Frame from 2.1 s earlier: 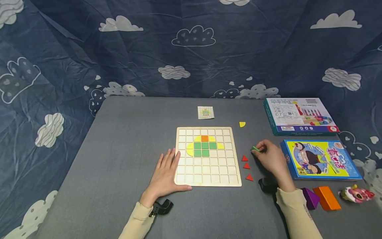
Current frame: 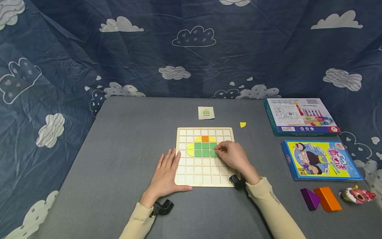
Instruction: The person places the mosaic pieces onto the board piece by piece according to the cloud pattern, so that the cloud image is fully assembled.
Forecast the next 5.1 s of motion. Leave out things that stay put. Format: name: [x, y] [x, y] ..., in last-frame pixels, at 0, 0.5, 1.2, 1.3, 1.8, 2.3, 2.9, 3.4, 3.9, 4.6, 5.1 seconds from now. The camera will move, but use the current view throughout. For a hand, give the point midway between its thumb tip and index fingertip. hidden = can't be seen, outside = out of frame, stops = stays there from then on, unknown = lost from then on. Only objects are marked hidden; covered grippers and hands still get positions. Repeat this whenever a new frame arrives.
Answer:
yellow quarter-circle tile: [243, 125] [243, 125] [243, 125] [243, 125] [243, 125] [242, 125] [243, 125] [244, 125] [242, 130] [228, 147] [222, 153]
right hand: [220, 150] [220, 151] [221, 153] [222, 152] [237, 139] [249, 122] [248, 125] [248, 126] [248, 129] [234, 146] [229, 152]

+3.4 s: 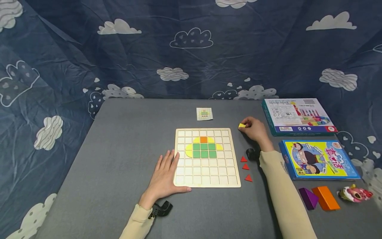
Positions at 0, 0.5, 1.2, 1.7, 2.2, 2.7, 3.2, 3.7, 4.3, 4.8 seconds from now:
yellow quarter-circle tile: [242, 125] [240, 130] [226, 148] [220, 153] stops
right hand: [246, 126] [246, 130] [232, 147] [227, 152] [226, 152] [226, 152] [228, 151] [241, 149] [248, 156] [247, 158]

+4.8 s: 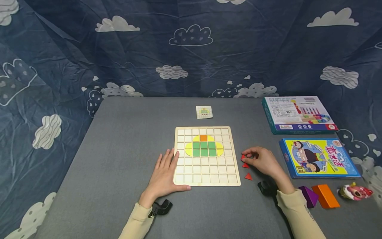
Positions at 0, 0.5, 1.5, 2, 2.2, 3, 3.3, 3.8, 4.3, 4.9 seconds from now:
red triangle tile: [244, 157] [243, 157] [211, 160] [199, 159] [198, 160] stops
right hand: [247, 156] [247, 157] [216, 160] [204, 160] [203, 160] [202, 160] [202, 160] [202, 160] [208, 162] [240, 155]

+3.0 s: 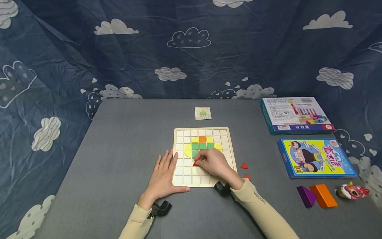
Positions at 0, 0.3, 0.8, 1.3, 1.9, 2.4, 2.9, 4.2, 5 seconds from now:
red triangle tile: [244, 167] [244, 167] [244, 167] [244, 167] [244, 167] [244, 167] [245, 165] [240, 162] [209, 160]
right hand: [201, 161] [201, 161] [201, 160] [207, 163] [239, 155] [248, 161] [248, 163] [243, 162] [213, 161]

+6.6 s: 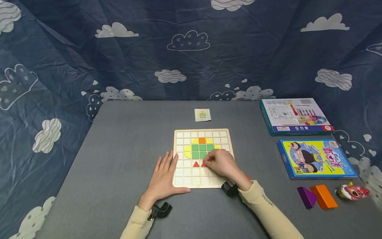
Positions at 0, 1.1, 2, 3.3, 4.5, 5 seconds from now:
red triangle tile: [248, 177] [248, 177] [247, 178] [226, 163] [212, 164] [211, 165]
right hand: [209, 162] [244, 169] [251, 177] [231, 164] [216, 161] [216, 162]

